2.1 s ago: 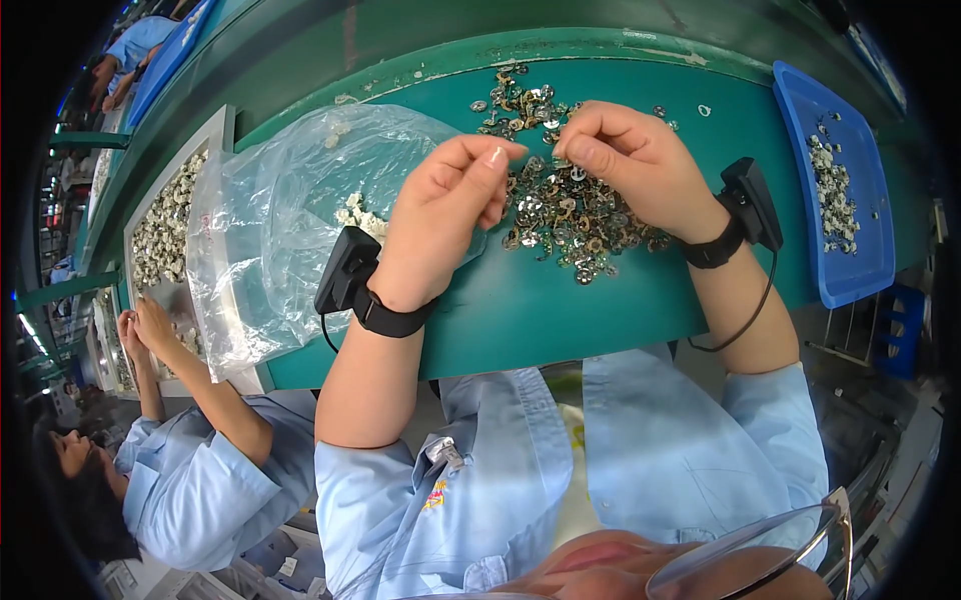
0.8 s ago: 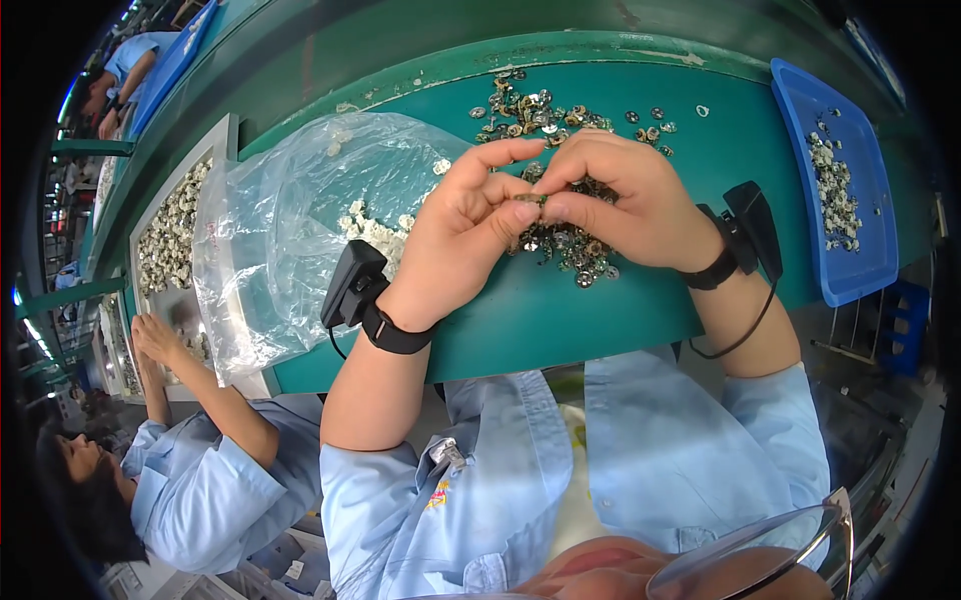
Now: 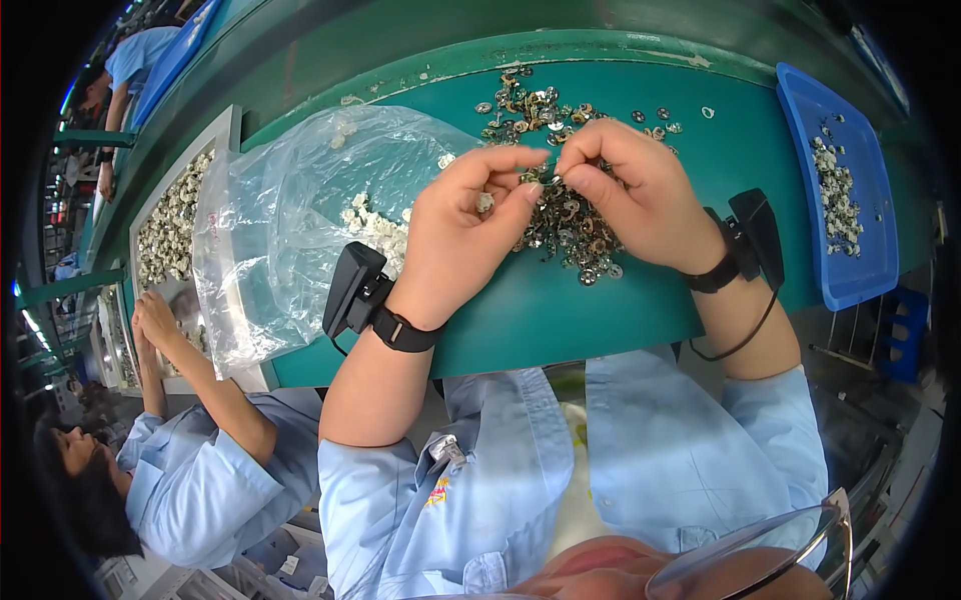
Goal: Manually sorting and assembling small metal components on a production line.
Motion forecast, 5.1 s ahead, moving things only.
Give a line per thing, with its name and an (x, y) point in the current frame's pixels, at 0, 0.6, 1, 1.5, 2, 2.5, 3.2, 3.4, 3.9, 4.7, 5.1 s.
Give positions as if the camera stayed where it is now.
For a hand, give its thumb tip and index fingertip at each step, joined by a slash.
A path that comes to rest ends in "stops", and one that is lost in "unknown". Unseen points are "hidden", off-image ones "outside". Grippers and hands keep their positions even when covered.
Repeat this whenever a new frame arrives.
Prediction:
small round metal disc: (551, 175) (535, 176) (542, 166) (521, 163) (502, 160) (534, 186) (539, 197) (529, 195) (536, 193) hidden hidden
small white plastic insert: (483, 201) (492, 199) (510, 190) (532, 180) (554, 170) (557, 178) (546, 197) (535, 200) (542, 188) hidden hidden
left hand: (540, 201)/(529, 137) (546, 207)/(540, 157) (519, 202)/(522, 167) (538, 250)/(552, 211) (501, 179)/(505, 143) (526, 201)/(527, 168) (533, 218)/(527, 195) (531, 212)/(524, 194) (526, 193)/(528, 178) (489, 170)/(483, 148) (461, 193)/(464, 166)
right hand: (567, 192)/(554, 160) (559, 189)/(549, 171) (551, 232)/(539, 217) (549, 214)/(532, 191) (566, 189)/(562, 162) (568, 196)/(563, 162) (562, 217)/(563, 193) (561, 209)/(551, 196) (552, 210)/(553, 183) (749, 49)/(731, 44) (801, 87)/(783, 73)

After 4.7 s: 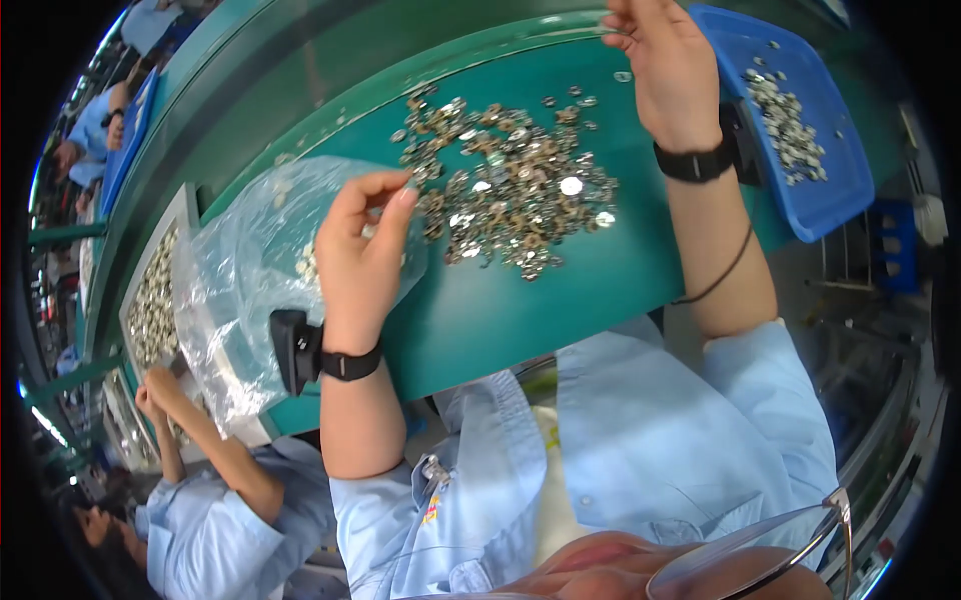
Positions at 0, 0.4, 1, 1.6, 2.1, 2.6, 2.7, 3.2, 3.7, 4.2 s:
small white plastic insert: hidden hidden (441, 194) (456, 191) (471, 146) (474, 134) (472, 137) (471, 175) (465, 192) (469, 179)
small round metal disc: hidden hidden hidden hidden hidden hidden hidden (434, 202) (445, 198) (452, 191)
left hand: (409, 195)/(401, 175) (399, 220)/(395, 193) (444, 204)/(418, 156) (444, 198)/(432, 160) (449, 212)/(434, 182) (450, 218)/(442, 199) (443, 207)/(436, 188) (418, 189)/(409, 156) (431, 191)/(425, 157) (446, 204)/(448, 177)
right hand: outside (720, 22)/(698, 14) (467, 194)/(440, 166) (467, 194)/(457, 178) (485, 150)/(467, 142) (487, 136)/(466, 126) (487, 137)/(464, 127) (484, 181)/(455, 169) (476, 209)/(442, 192) (475, 192)/(454, 176)

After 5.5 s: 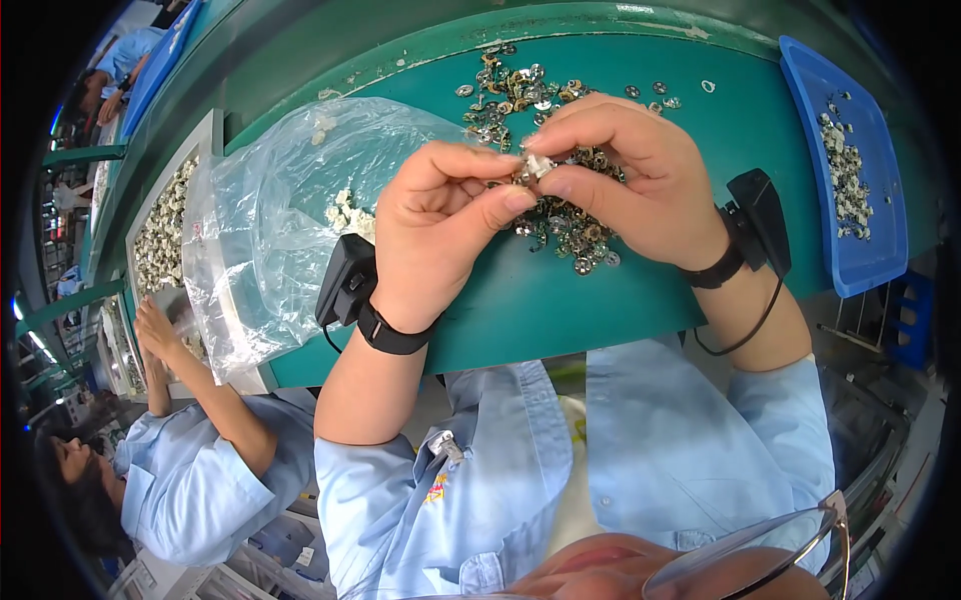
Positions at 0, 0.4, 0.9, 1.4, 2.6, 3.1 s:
small white plastic insert: (538, 165) (533, 179) (541, 186) (522, 186) (521, 182) (535, 168)
left hand: (519, 199)/(504, 169) (521, 210)/(507, 184) (529, 215)/(515, 196) (521, 202)/(506, 183) (508, 176)/(520, 120) (508, 178)/(514, 123)
right hand: (554, 185)/(541, 152) (551, 194)/(540, 168) (554, 204)/(548, 178) (552, 198)/(526, 184) (532, 207)/(530, 175) (539, 190)/(544, 155)

